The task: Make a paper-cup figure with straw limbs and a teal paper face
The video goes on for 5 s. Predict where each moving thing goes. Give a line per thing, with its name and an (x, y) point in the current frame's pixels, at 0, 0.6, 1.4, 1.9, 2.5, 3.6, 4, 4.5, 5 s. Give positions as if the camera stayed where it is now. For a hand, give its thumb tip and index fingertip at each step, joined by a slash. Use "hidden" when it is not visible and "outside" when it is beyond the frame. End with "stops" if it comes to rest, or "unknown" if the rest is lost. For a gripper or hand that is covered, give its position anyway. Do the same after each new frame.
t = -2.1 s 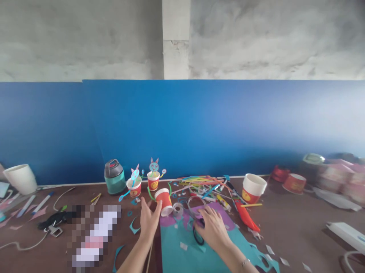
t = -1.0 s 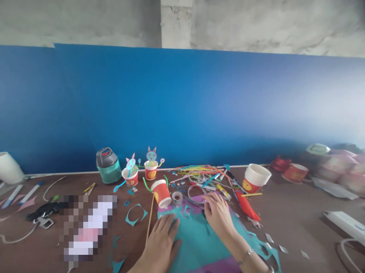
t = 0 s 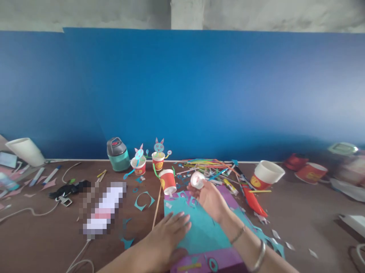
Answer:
large teal paper sheet: (204, 227) (205, 235) (199, 226) stops
small clear tape roll: (197, 180) (191, 201) (176, 238) stops
left hand: (186, 251)/(192, 224) (173, 249)/(184, 234) (174, 269)/(170, 223) (173, 256)/(173, 230) (172, 254)/(173, 231) (163, 227)/(169, 226) (172, 246)/(177, 240) (174, 253)/(176, 251) (182, 272)/(184, 241)
right hand: (200, 181)/(193, 182) (192, 200)/(188, 200) (178, 254)/(174, 231) (182, 251)/(174, 223) (183, 252)/(174, 224) (203, 178)/(201, 177) (197, 169)/(194, 172) (190, 175)/(193, 174) (200, 174)/(193, 170)

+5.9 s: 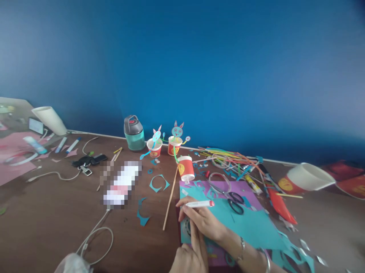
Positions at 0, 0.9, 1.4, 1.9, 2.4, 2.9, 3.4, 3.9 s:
white marker with red end: (200, 204) (200, 206) (192, 196) (186, 199) (180, 200) (180, 203) (183, 197) (195, 198)
right hand: (183, 205)/(177, 210) (184, 207)/(176, 211) (186, 209)/(184, 207) (181, 201)/(187, 210) (176, 206)/(185, 214) (176, 206)/(186, 216) (181, 201)/(192, 209) (189, 200)/(194, 210)

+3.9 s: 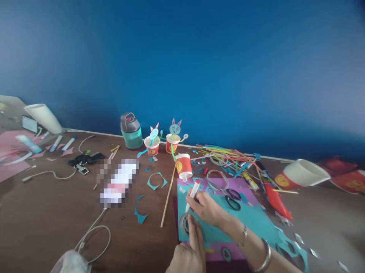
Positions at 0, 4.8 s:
white marker with red end: (193, 195) (185, 264)
right hand: (187, 197)/(192, 206) (187, 262)/(180, 260)

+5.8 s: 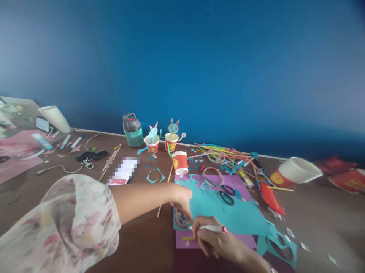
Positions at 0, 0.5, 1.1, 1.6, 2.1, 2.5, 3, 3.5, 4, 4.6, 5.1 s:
small clear tape roll: (182, 218) (183, 217) (183, 217) (186, 218) (186, 216) (168, 192) (168, 190) (167, 188) stops
white marker with red end: (210, 228) (209, 216) (211, 210) (219, 205) (222, 207) (225, 207) (237, 204) (256, 197) (254, 199) (250, 203) (209, 164)
red marker cap: (201, 168) (201, 168) (201, 168) (201, 168) (201, 168) (201, 168) (201, 168) (210, 164) (216, 183) (219, 198) hidden
left hand: (190, 229)/(182, 216) (188, 227)/(182, 214) (184, 226)/(182, 214) (188, 225)/(180, 212) (186, 229)/(183, 206) (168, 197)/(168, 188) (199, 168)/(197, 167) (210, 166)/(208, 164) (218, 185)/(216, 185) (220, 197)/(219, 198) (198, 166)/(199, 168)
right hand: (199, 235)/(194, 240) (202, 223)/(197, 226) (202, 213)/(198, 217) (211, 204)/(211, 207) (212, 206)/(211, 208) (214, 199)/(208, 204) (225, 193)/(211, 194) (243, 188)/(235, 191) (239, 188)/(234, 196) (233, 191)/(229, 199) (230, 199)/(221, 189)

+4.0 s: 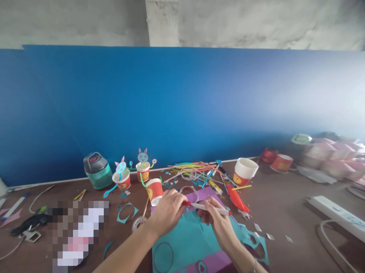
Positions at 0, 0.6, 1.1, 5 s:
large teal paper sheet: (194, 243) (194, 243) (194, 243) (181, 234)
white marker with red end: (210, 209) (208, 215) (178, 184) (176, 185)
red marker cap: (186, 203) (190, 219) hidden (167, 193)
left hand: (188, 205)/(187, 204) (192, 216)/(191, 218) (171, 189)/(173, 191) (159, 272)/(165, 272)
right hand: (204, 201)/(203, 211) (199, 206)/(200, 215) (206, 214)/(197, 206) unknown

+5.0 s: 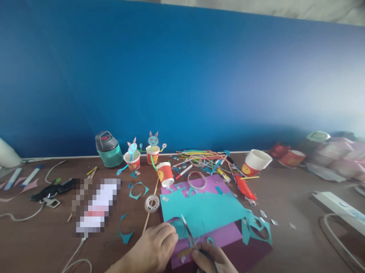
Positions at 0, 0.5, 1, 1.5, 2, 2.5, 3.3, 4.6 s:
large teal paper sheet: (205, 214) (205, 215) (197, 224) stops
black-handled scissors: hidden (197, 245) hidden (261, 193) (228, 198) (210, 201) (200, 204) (200, 204)
white marker with red end: (185, 171) (185, 171) (185, 171) (185, 171) (185, 171) (185, 171) hidden (200, 192)
small teal paper piece with traced circle: hidden (177, 228) (178, 211) (189, 182) (185, 190) (182, 208) (180, 203) (179, 205)
left hand: (174, 243)/(178, 243) (170, 237)/(175, 242) (168, 225)/(178, 223) (187, 181)/(182, 181) (184, 192)/(178, 186) (181, 215)/(178, 206) (183, 225)/(180, 215) (178, 221)/(180, 217)

